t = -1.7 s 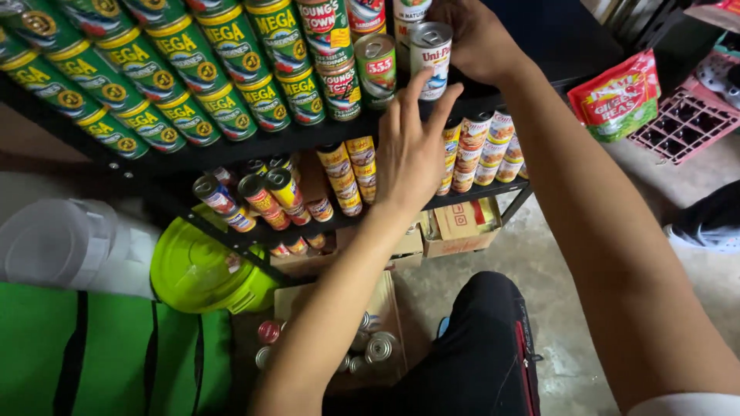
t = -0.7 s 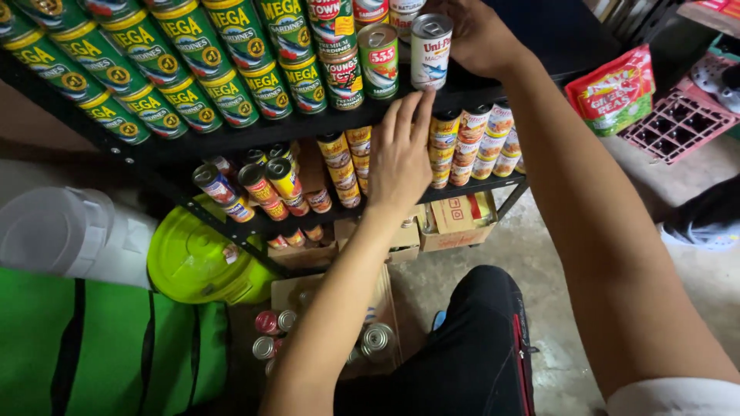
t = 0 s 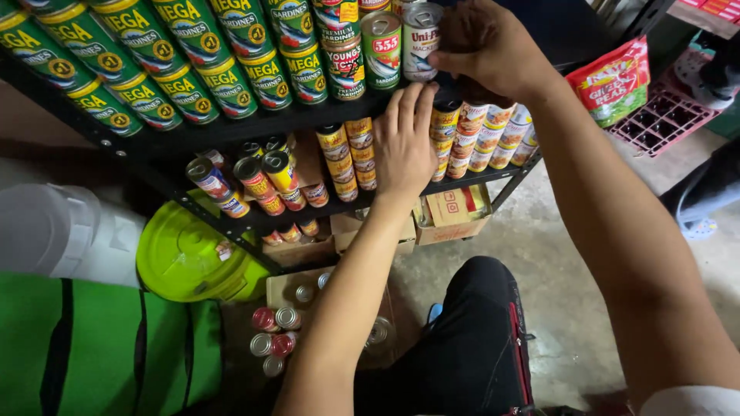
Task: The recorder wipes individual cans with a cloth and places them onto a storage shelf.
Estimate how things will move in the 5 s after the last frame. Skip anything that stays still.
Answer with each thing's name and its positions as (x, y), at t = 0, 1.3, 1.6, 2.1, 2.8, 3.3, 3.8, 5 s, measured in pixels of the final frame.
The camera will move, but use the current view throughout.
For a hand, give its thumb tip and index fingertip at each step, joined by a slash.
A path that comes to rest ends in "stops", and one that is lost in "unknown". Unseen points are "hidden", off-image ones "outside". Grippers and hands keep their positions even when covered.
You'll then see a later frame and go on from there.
brown cloth: (465, 40) (458, 33) (457, 41) (462, 41) (420, 222) (406, 261) (381, 245) (333, 219)
red Bingo can: hidden hidden hidden hidden (307, 269) (322, 262) (298, 252) (344, 239)
left hand: (425, 130)/(429, 85) (427, 129)/(429, 81) (426, 131)/(429, 71) (428, 131)/(431, 67) (303, 217)/(312, 203) (331, 261)/(326, 248) (306, 253)/(295, 241) (326, 226)/(347, 210)
right hand: (433, 58)/(443, 22) (420, 28)/(429, 18) (421, 31)/(416, 8) (425, 30)/(424, 8) (429, 181)/(410, 195) (405, 228)/(408, 229) (383, 232)/(382, 222) (340, 241)/(333, 205)

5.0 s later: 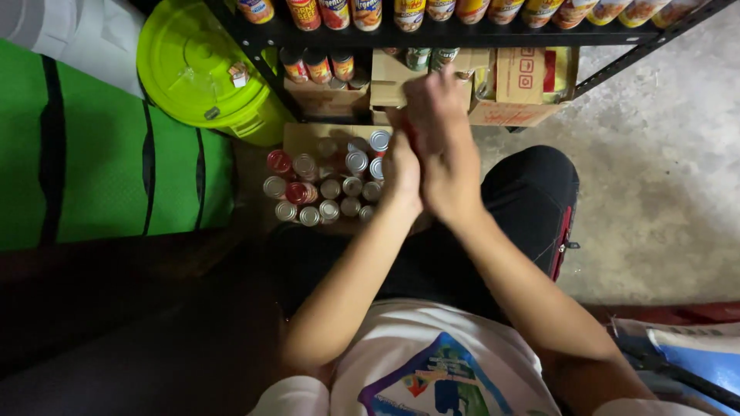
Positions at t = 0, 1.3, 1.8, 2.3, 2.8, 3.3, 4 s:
brown cloth: (428, 104) (409, 117) (400, 154) (441, 146) (469, 129) (491, 154) (630, 127)
red Bingo can: (410, 133) (401, 84) (405, 102) (396, 99) (403, 97) (452, 116) (512, 101)
left hand: (393, 110)/(421, 95) (384, 93)/(416, 76) (358, 77)/(405, 75) (381, 92)/(410, 93) (388, 88)/(413, 76) (450, 144)/(466, 88) (529, 119)/(511, 38)
right hand: (426, 137)/(437, 84) (420, 159)/(418, 97) (412, 180)/(412, 134) (424, 146)/(441, 122) (450, 124)/(462, 107) (469, 145)/(478, 116) (633, 96)/(639, 82)

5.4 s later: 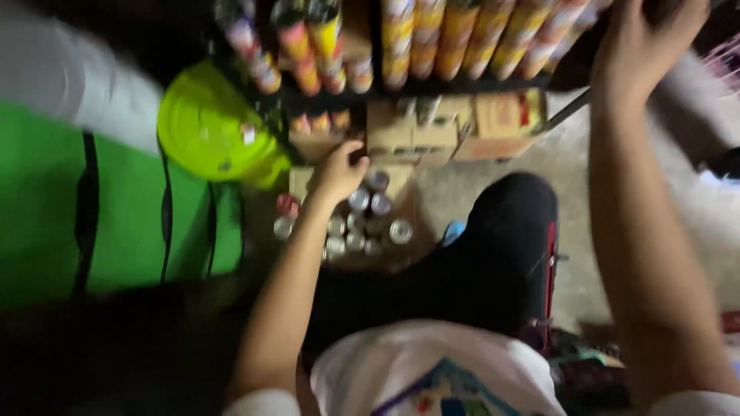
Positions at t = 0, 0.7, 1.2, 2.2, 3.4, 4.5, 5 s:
brown cloth: hidden (434, 206) (446, 181) (426, 112) (376, 141) (440, 105) (464, 122)
red Bingo can: (360, 201) (361, 206) (356, 187) (404, 151) (374, 121) (428, 159) (419, 139)
left hand: (364, 160)/(357, 143) (366, 228)/(361, 187) (344, 188)/(354, 175) (381, 139)/(408, 133) (346, 121)/(384, 116) (380, 127)/(428, 127) (399, 129)/(423, 132)

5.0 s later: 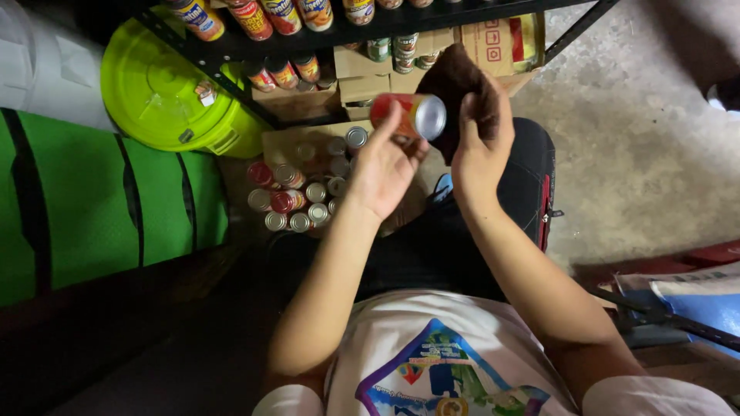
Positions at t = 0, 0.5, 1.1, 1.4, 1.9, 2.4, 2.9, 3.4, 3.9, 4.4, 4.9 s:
brown cloth: (457, 92) (415, 118) (418, 120) (429, 125) (420, 140) (418, 136) (427, 122) (477, 126) (538, 121) outside outside
red Bingo can: (408, 117) (366, 103) (362, 101) (358, 99) (392, 117) (380, 119) (397, 119) (405, 108) (509, 74) outside outside
left hand: (385, 106)/(412, 106) (354, 106)/(380, 98) (352, 107)/(367, 96) (361, 112)/(355, 84) (383, 138)/(391, 87) (370, 140)/(379, 89) (388, 140)/(395, 88) (425, 125)/(396, 84) (503, 67)/(492, 37) outside outside
right hand: (465, 100)/(472, 72) (407, 138)/(408, 109) (409, 134)/(405, 114) (428, 128)/(427, 111) (434, 155)/(403, 126) (432, 149)/(407, 120) (439, 130)/(413, 111) (481, 98)/(479, 91) (508, 87)/(505, 72) unknown

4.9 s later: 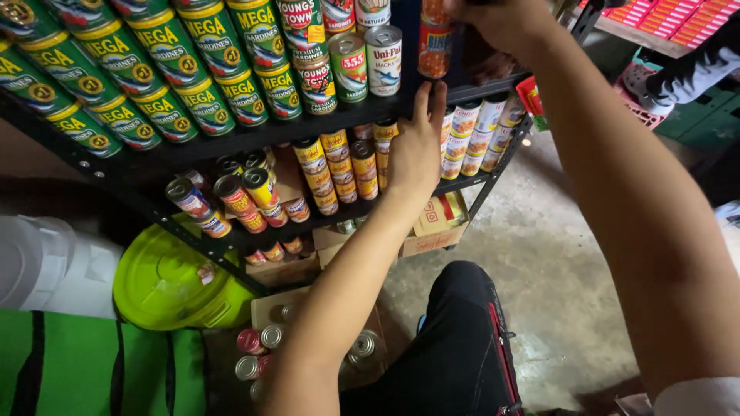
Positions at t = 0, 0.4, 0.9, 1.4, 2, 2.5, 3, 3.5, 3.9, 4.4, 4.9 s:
brown cloth: (486, 52) (466, 78) (402, 291) (365, 296) (318, 303) (296, 276) (293, 306) (301, 291) (299, 298) (307, 262) (319, 271)
red Bingo can: hidden hidden (327, 324) (321, 327) (306, 319) (298, 296) (289, 267) (304, 263) (295, 270) (301, 283) (293, 268)
left hand: (419, 134)/(434, 82) (425, 158)/(424, 90) (302, 288)/(305, 281) (344, 334)/(315, 314) (294, 305)/(315, 289) (297, 276)/(320, 255) (291, 276)/(312, 255) (296, 276)/(315, 259) (277, 269)/(303, 258) (290, 266)/(318, 246) (282, 266)/(311, 248)
right hand: (450, 5)/outside (467, 17)/(472, 8) (420, 247)/(399, 266) (372, 274)/(363, 269) (313, 317)/(300, 296) (314, 304)/(286, 285) (310, 338)/(286, 322) (319, 324)/(297, 297) (321, 331)/(295, 308) (315, 290)/(300, 254) (319, 289)/(317, 267)

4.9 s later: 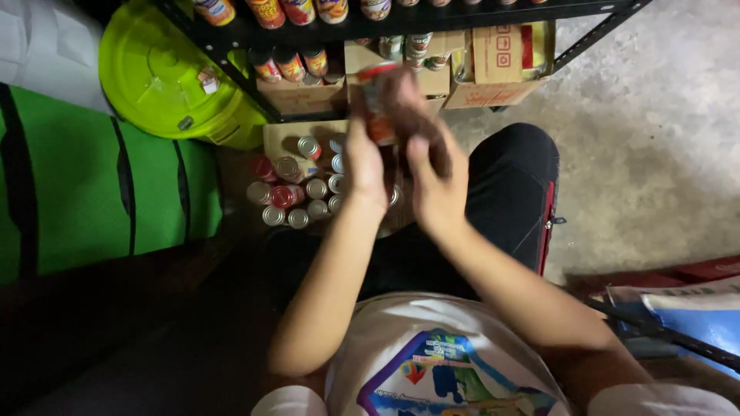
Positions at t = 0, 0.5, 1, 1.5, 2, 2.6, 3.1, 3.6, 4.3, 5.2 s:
brown cloth: (414, 116) (425, 129) (435, 123) (408, 161) (424, 158) (429, 149) (502, 132) (572, 115) outside outside
red Bingo can: (379, 104) (368, 98) (370, 106) (380, 105) (401, 116) (401, 120) (417, 101) (548, 70) hidden outside
left hand: (354, 100)/(389, 88) (350, 97)/(384, 85) (347, 104)/(377, 91) (372, 115)/(372, 89) (398, 140)/(401, 90) (405, 142)/(402, 94) (400, 99)/(396, 74) (522, 84)/(502, 42) outside outside
right hand: (413, 139)/(409, 111) (410, 132)/(426, 108) (422, 127)/(438, 112) (398, 167)/(411, 151) (415, 179)/(418, 138) (418, 171)/(438, 152) (482, 123)/(510, 86) (540, 109)/(561, 70) outside outside

